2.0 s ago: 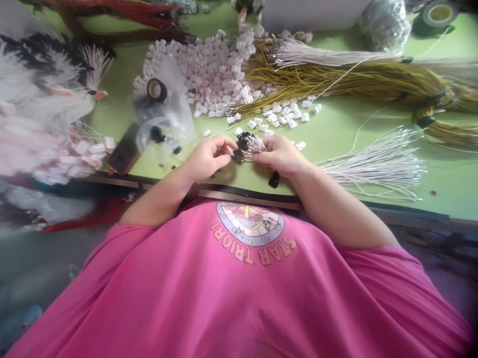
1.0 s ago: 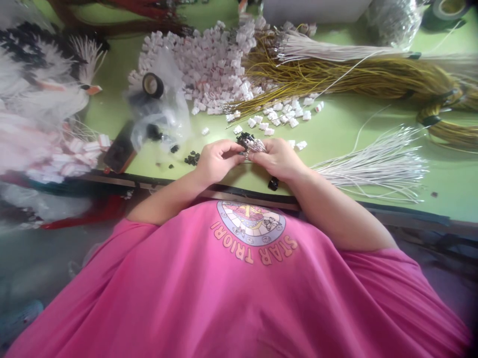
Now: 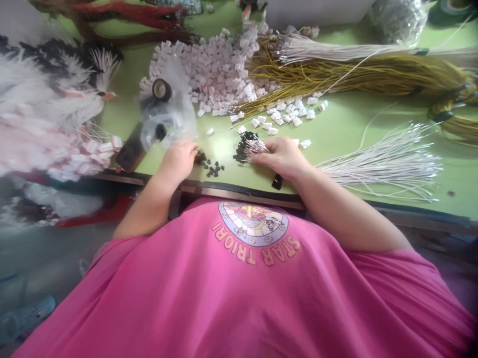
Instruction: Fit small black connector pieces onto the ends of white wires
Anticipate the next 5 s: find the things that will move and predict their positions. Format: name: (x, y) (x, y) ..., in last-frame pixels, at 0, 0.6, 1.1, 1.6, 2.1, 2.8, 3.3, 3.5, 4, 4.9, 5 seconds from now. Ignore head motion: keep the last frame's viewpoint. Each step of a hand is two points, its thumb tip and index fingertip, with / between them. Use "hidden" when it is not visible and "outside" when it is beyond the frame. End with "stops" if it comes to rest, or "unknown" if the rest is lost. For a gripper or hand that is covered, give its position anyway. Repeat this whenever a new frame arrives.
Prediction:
left hand: (197, 152)/(202, 148) (202, 152)/(204, 151) (207, 152)/(209, 151) (253, 162)/(246, 155) (251, 163)/(246, 156) (251, 163)/(246, 157) (251, 163)/(248, 158) (251, 165)/(250, 160) (253, 166)/(251, 162) (198, 161)/(201, 161) (200, 159)/(204, 158)

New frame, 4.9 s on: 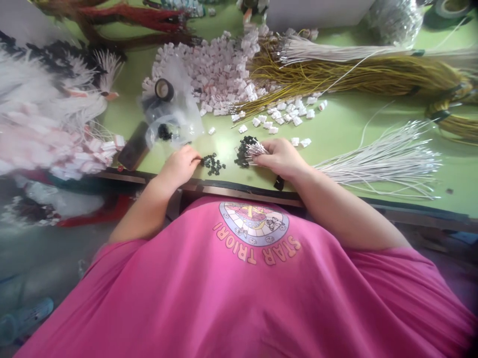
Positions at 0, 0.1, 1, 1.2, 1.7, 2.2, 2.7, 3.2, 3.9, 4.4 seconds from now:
left hand: (199, 160)/(203, 160) (202, 158)/(205, 157) (252, 160)/(247, 155) (250, 163)/(251, 159) (189, 164)/(191, 160) (211, 163)/(212, 161) (244, 154)/(245, 153) (247, 153)/(245, 154) (247, 160)/(248, 157) (232, 165)/(236, 160)

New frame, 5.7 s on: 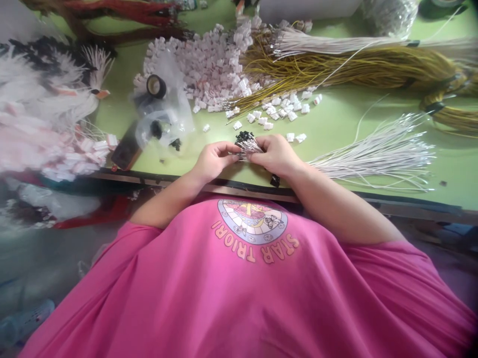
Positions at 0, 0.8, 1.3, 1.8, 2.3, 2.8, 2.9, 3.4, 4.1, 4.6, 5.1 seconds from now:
bundle of white wires with black connector ends: (251, 145) (253, 144) (254, 143) (257, 136) (254, 142) stops
left hand: (243, 158)/(239, 152) (247, 157)/(243, 152) (244, 156)/(244, 152) (272, 172)/(272, 171) (244, 157)/(237, 156) (245, 158)/(241, 153) (245, 158)/(242, 152) (248, 150)/(244, 155) (247, 155)/(245, 151) stops
right hand: (250, 157)/(258, 158) (250, 155)/(258, 157) (252, 153)/(259, 155) (254, 145)/(258, 144) (254, 153)/(256, 153) (250, 155)/(252, 155) (251, 155)/(252, 155) (254, 156)/(255, 156) (252, 156)/(253, 155) (251, 157)/(254, 155) (252, 156)/(258, 156)

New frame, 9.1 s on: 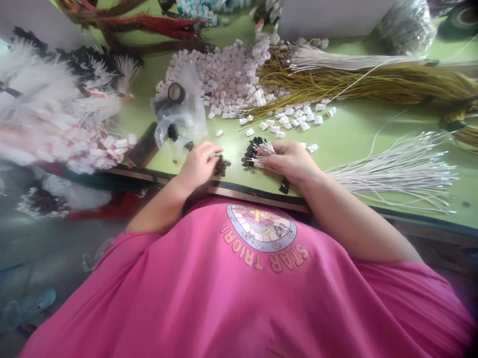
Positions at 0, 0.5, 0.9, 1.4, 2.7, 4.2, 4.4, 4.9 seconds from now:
left hand: (221, 159)/(227, 155) (214, 160)/(218, 158) (218, 159)/(219, 157) (252, 165)/(250, 161) (253, 165)/(252, 159) (221, 153)/(223, 153) (228, 155)/(229, 152) (251, 157)/(250, 156)
right hand: (262, 161)/(259, 158) (256, 166)/(263, 166) (257, 167)/(260, 167) (260, 165)/(262, 167) (259, 165)/(259, 167) (259, 166)/(260, 167) stops

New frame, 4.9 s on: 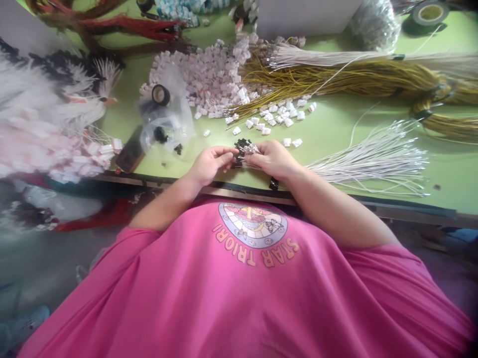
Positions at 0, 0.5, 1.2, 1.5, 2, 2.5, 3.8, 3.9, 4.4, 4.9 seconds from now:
left hand: (237, 155)/(237, 155) (239, 158)/(237, 155) (241, 162)/(240, 157) (242, 163)/(244, 160) (209, 153)/(212, 149) (219, 148)/(223, 146) (243, 162)/(240, 157) (243, 161)/(240, 156) (243, 160)/(240, 156) (246, 164)/(243, 160)

